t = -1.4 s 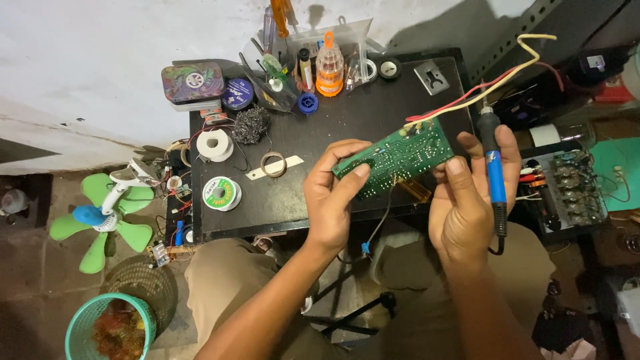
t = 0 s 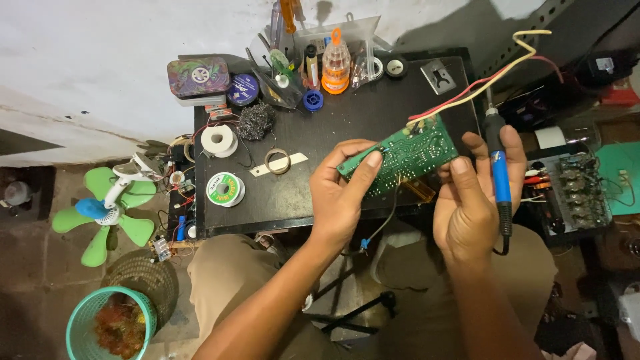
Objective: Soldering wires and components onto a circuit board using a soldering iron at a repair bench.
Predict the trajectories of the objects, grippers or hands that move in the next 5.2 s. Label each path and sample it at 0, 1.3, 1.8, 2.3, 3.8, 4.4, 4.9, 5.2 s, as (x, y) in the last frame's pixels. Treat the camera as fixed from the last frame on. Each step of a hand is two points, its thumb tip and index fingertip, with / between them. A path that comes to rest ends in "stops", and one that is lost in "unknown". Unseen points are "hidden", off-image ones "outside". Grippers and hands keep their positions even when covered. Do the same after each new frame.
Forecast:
green circuit board with wires: (399, 157) (365, 163) stops
blue and black soldering iron: (498, 166) (544, 174) (540, 173) (543, 174) (445, 173) (433, 172) (426, 174) (427, 176)
gray cable with blue connector: (364, 243) (331, 221) (327, 216) (322, 216) hidden hidden hidden hidden
left hand: (377, 157)/(378, 150) (355, 156)/(347, 148) (333, 149)/(331, 141) (322, 217)/(312, 211) (338, 152)/(340, 150) (340, 146)/(344, 145) stops
right hand: (457, 162)/(505, 129) (503, 165)/(554, 140) (502, 164)/(550, 141) (501, 167)/(551, 140) (445, 180)/(436, 148) (432, 181)/(425, 156) (429, 184)/(423, 162) (431, 189)/(424, 165)

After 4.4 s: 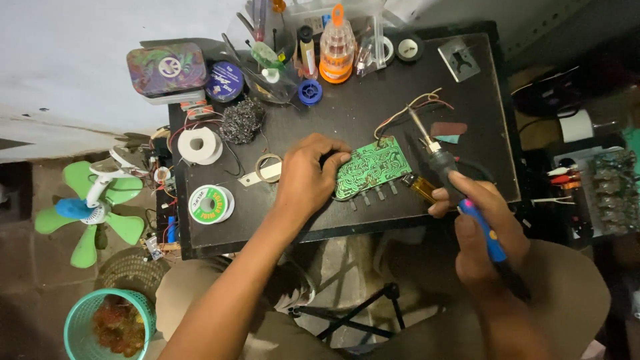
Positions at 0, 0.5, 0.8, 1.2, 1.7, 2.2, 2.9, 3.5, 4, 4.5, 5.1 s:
blue and black soldering iron: (465, 202) (454, 200) (454, 202) (443, 209) (459, 213) (459, 210) (465, 210) (479, 207) (454, 195) (455, 194) (460, 195)
gray cable with blue connector: hidden hidden hidden hidden hidden hidden (334, 164) (352, 176) (387, 201) (391, 199) (392, 199)
left hand: (345, 154)/(350, 153) (347, 154)/(351, 151) (347, 153)/(350, 151) (346, 154)/(349, 152) (344, 156)/(348, 152) (346, 155)/(348, 153) (329, 152)/(339, 147) (347, 165)/(352, 150) (378, 199)/(383, 178) (383, 201)/(386, 185) (385, 203)/(388, 192)
right hand: (465, 216)/(454, 179) (460, 217)/(449, 183) (460, 221)/(449, 185) (422, 213)/(434, 192) (444, 223)/(450, 183) (441, 207)/(452, 181) (449, 213)/(457, 180) (455, 212)/(461, 191) (386, 216)/(437, 191) (390, 211)/(433, 188) (394, 209)/(437, 191)

